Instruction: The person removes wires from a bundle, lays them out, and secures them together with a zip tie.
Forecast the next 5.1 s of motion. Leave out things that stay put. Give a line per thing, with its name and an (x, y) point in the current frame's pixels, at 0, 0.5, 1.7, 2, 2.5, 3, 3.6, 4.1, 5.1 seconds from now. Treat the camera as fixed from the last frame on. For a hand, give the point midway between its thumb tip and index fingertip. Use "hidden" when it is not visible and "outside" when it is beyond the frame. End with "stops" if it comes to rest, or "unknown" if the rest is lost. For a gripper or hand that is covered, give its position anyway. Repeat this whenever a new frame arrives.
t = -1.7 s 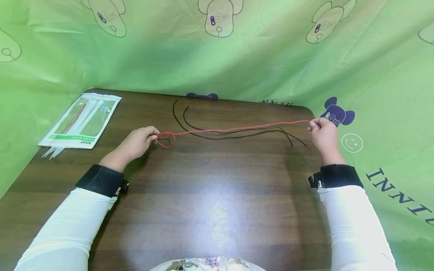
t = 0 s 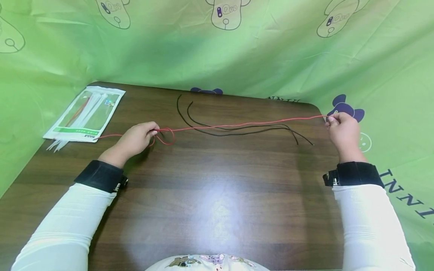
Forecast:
red wire: (239, 125) (244, 127) (247, 128) (246, 130) (245, 130) (244, 130) (245, 133) (241, 129) (231, 127)
red wire: (161, 138) (152, 135) (151, 135) (148, 137) (142, 137) (140, 137) (142, 138) (148, 141) (148, 141)
left hand: (154, 131) (143, 128) (143, 133) (141, 131) (135, 131) (135, 123) (140, 124) (137, 125) (112, 118)
right hand: (337, 117) (352, 121) (364, 124) (368, 125) (368, 127) (363, 127) (359, 127) (360, 128) (348, 132)

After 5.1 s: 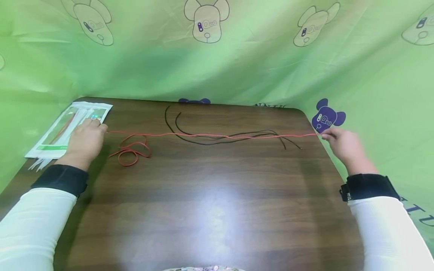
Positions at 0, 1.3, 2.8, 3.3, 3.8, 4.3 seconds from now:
red wire: (216, 135) (217, 130) (223, 130) (221, 131) (216, 130) (216, 130)
red wire: (132, 153) (132, 153) (132, 153) (132, 153) (132, 153) (143, 148)
left hand: (96, 132) (120, 123) (137, 121) (136, 120) (131, 132) (143, 152)
right hand: (329, 135) (312, 140) (308, 149) (305, 143) (295, 157) (278, 172)

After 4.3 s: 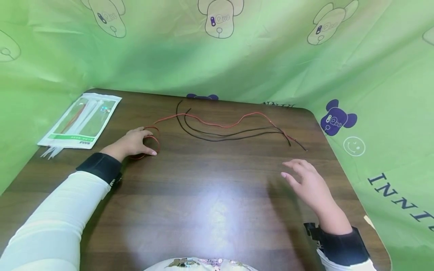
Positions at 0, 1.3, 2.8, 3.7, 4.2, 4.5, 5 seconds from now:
red wire: (151, 142) (171, 139) (202, 154) (197, 146) (198, 142) (194, 138) (203, 164)
left hand: (151, 146) (165, 142) (193, 151) (188, 152) (197, 155) (188, 144) (205, 148)
right hand: (287, 171) (239, 153) (208, 159) (236, 143) (240, 139) (233, 141) (215, 146)

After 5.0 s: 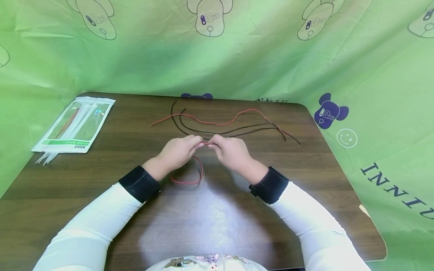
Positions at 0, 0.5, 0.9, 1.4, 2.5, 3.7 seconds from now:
red wire: (199, 163) (193, 143) (198, 137) (203, 131) (216, 130) (224, 126)
left hand: (200, 147) (189, 146) (185, 144) (173, 143) (167, 142) (151, 140)
right hand: (210, 144) (227, 134) (248, 127) (266, 121) (287, 119) (311, 113)

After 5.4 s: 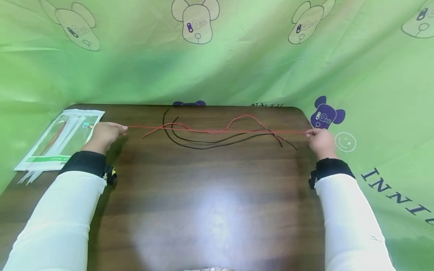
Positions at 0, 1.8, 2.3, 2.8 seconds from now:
red wire: (216, 131) (216, 140) stops
left hand: (121, 128) (137, 129) (133, 135) (152, 174)
right hand: (312, 134) (300, 137) (310, 140) (278, 166)

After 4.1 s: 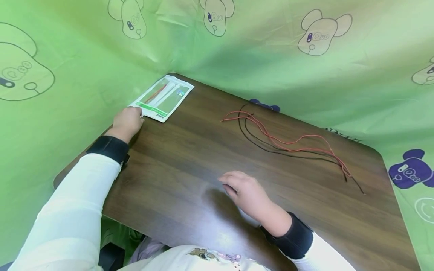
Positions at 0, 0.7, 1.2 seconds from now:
left hand: (138, 119) (131, 115) (114, 93)
right hand: (221, 186) (211, 181) (216, 184)

